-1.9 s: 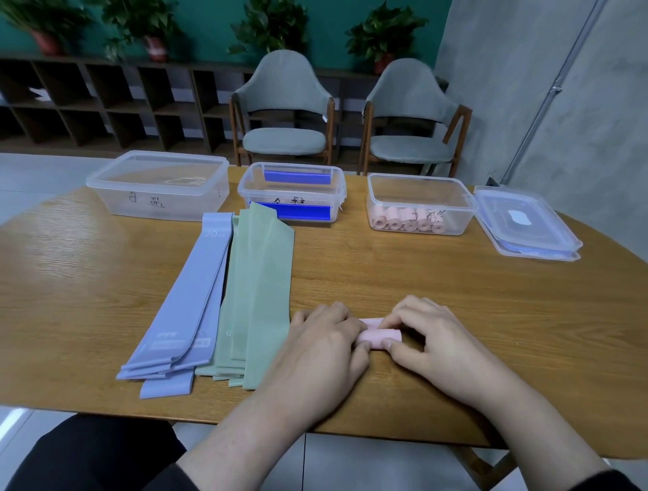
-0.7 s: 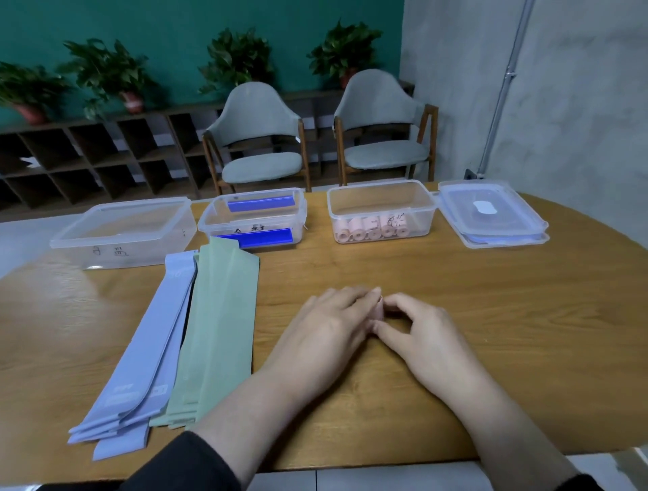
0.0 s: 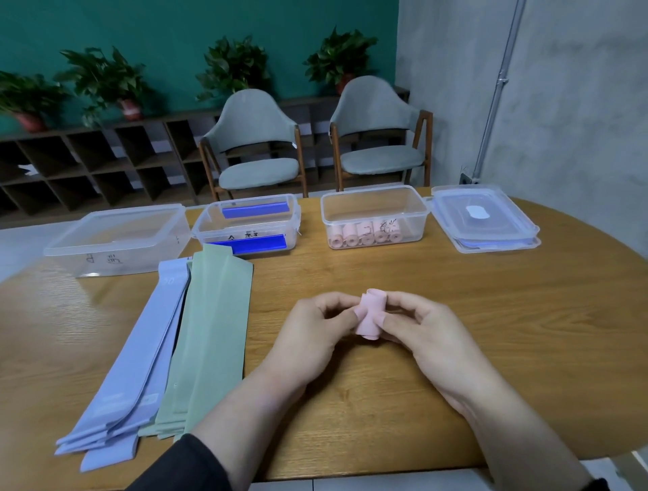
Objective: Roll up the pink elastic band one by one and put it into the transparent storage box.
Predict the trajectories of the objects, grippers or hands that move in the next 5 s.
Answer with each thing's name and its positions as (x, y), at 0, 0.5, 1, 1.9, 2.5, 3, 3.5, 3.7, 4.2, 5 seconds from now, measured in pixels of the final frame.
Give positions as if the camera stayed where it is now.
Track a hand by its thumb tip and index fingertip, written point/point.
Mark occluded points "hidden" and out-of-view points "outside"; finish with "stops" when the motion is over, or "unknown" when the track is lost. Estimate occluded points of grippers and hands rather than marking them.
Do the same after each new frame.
pink elastic band: (372, 314) (420, 217) (392, 197) (395, 221) (397, 221) (400, 222) (400, 222) (400, 222) (409, 225) (410, 226)
left hand: (362, 308)/(371, 310) (393, 211)/(394, 226) (358, 214)/(352, 227) (357, 215)/(355, 231) (359, 214)/(355, 232) (345, 213)/(348, 215) (304, 224)/(308, 222) (329, 222)/(333, 217) (360, 215)/(360, 225) (359, 214)/(362, 224)
right hand: (375, 315)/(364, 298) (429, 223)/(422, 214) (406, 191)/(403, 185) (401, 214)/(407, 210) (408, 207)/(404, 204) (378, 186)/(381, 193) (346, 197)/(351, 205) (407, 183)/(403, 186) (402, 206)/(392, 207) (399, 210)/(389, 212)

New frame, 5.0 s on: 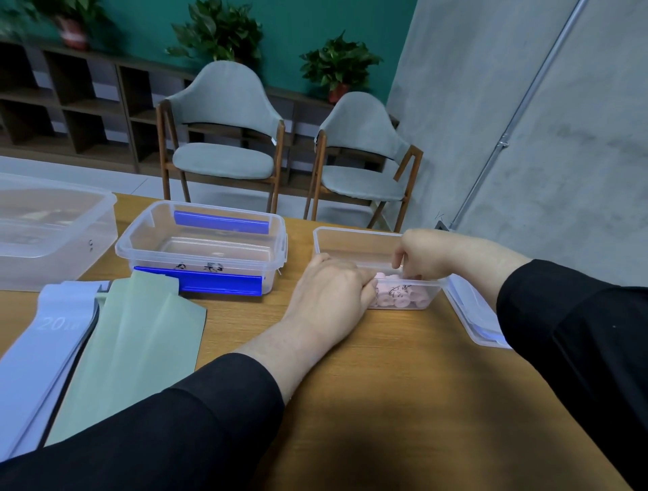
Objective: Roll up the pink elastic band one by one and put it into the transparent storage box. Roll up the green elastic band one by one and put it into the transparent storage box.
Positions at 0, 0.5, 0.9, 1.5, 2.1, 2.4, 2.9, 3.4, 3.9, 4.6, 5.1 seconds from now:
pink elastic band: (419, 294) (420, 293) (421, 294) (419, 294) (420, 288) (420, 288) (415, 274) (417, 289) stops
left hand: (373, 273)/(369, 283) (373, 274)/(370, 281) (373, 272)/(369, 282) (374, 273)/(369, 285) (374, 272)/(365, 293) (373, 271)/(366, 291) (374, 270)/(369, 287) (374, 270)/(367, 288) (375, 270)/(368, 289) (368, 258)/(365, 257) (121, 328)/(137, 326)
right hand: (409, 269)/(393, 267) (409, 265)/(405, 270) (419, 264)/(408, 263) (412, 275)/(405, 272) (405, 270)/(406, 259) (404, 268)/(408, 266) (408, 245)/(400, 246) (410, 273)/(411, 268) (408, 269)/(402, 264) (385, 217)/(388, 231) (164, 418)/(155, 409)

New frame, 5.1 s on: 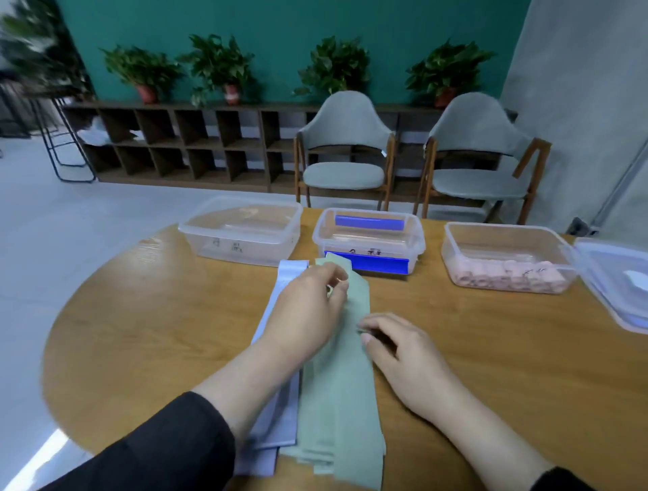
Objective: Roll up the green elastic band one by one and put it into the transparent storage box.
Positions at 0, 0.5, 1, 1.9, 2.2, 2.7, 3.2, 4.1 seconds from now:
green elastic band: (355, 375) (352, 371) (407, 361) (459, 375) (462, 383) (468, 386) (466, 382) (466, 379)
left hand: (341, 281)/(346, 282) (335, 349)/(336, 331) (409, 351)/(414, 351) (430, 272)/(425, 257) (452, 366)/(447, 340) outside/(473, 480) (474, 478)/(473, 468) (466, 455)/(463, 452)
right hand: (365, 338)/(358, 333) outside/(353, 459) (425, 356)/(413, 361) (500, 383)/(507, 352) (481, 408)/(469, 366) outside (496, 476)/(492, 483) (496, 467)/(484, 469)

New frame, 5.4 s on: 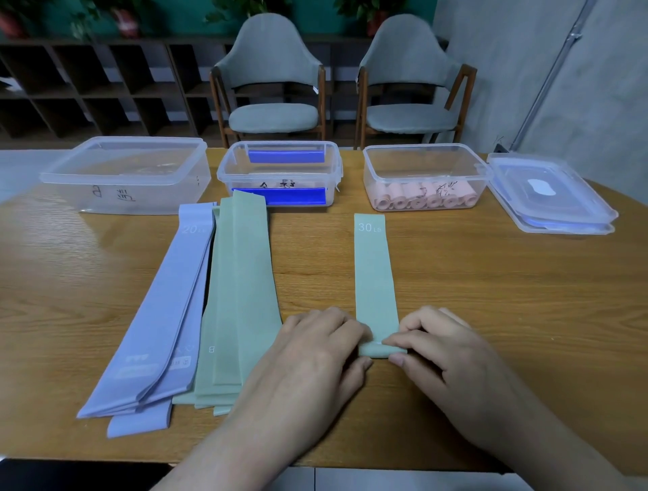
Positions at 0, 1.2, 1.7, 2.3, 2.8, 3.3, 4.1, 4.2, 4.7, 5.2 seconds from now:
green elastic band: (376, 291) (374, 290) (372, 296) (372, 298) (373, 302) (373, 304) (373, 310) (373, 311) (373, 315) (376, 319)
left hand: (371, 359)/(370, 345) (365, 340)/(366, 329) (369, 352)/(364, 342) (363, 348)/(363, 339) (366, 345)/(366, 337) (367, 351)/(368, 333) stops
right hand: (393, 354)/(380, 351) (393, 362)/(381, 336) (391, 349)/(378, 336) (389, 356)/(381, 336) (392, 360)/(383, 339) (392, 359)/(383, 340) (392, 351)/(383, 338) (394, 346)/(383, 337) stops

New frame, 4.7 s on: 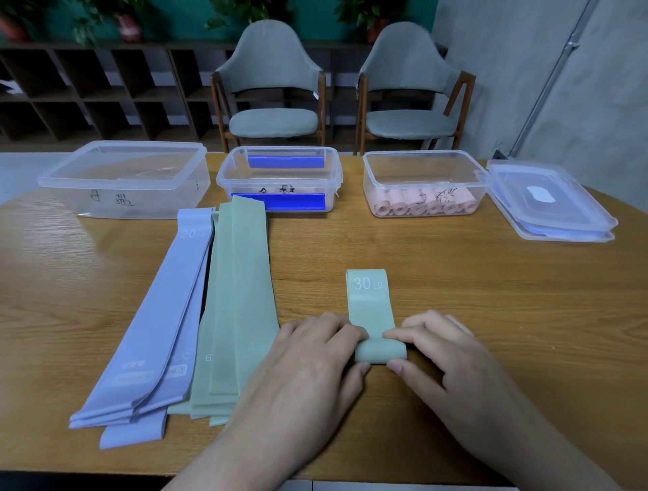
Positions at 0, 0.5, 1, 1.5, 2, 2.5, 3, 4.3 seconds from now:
green elastic band: (373, 323) (375, 327) (374, 333) (375, 335) (377, 339) (378, 343) (378, 335) (411, 300)
left hand: (367, 363)/(368, 342) (367, 361)/(367, 342) (367, 363)/(367, 339) (366, 365)/(367, 340) (368, 368)/(367, 339) (370, 365)/(369, 337) (364, 343)/(369, 327) (398, 313)/(408, 269)
right hand: (392, 364)/(378, 340) (389, 369)/(381, 342) (392, 360)/(380, 344) (390, 367)/(379, 338) (390, 371)/(380, 342) (394, 365)/(378, 341) (387, 343)/(382, 332) (400, 320)/(403, 299)

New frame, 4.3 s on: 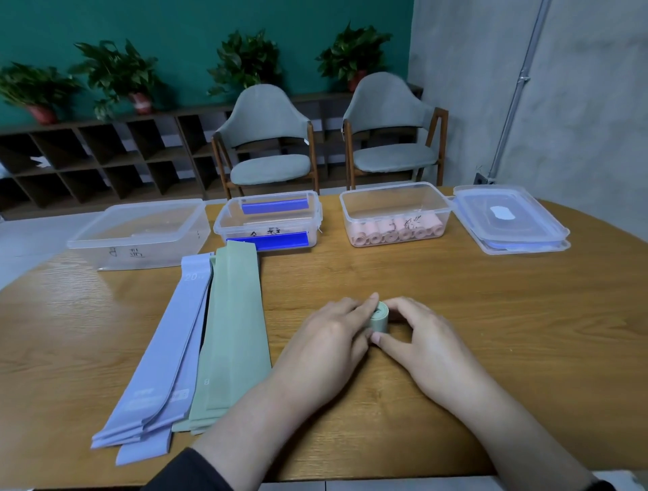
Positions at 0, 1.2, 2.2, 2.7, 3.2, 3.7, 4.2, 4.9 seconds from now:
green elastic band: (379, 317) (242, 191) (232, 238) (233, 237) (229, 237) (223, 236) stops
green elastic band: (246, 324) (246, 324) (246, 324) (246, 324) (246, 324) (246, 324) (281, 284) (342, 255)
left hand: (369, 330)/(375, 291) (203, 213)/(217, 199) (209, 240)/(223, 227) (207, 236)/(218, 227) (203, 226)/(210, 221) (202, 220)/(206, 228) (262, 222)/(282, 228) (308, 137)/(327, 149)
right hand: (371, 335)/(371, 317) (245, 189)/(249, 193) (233, 230)/(244, 224) (233, 234)/(248, 228) (228, 186)/(236, 200) (237, 252)/(225, 243) (289, 209)/(273, 206) (345, 277)/(335, 280)

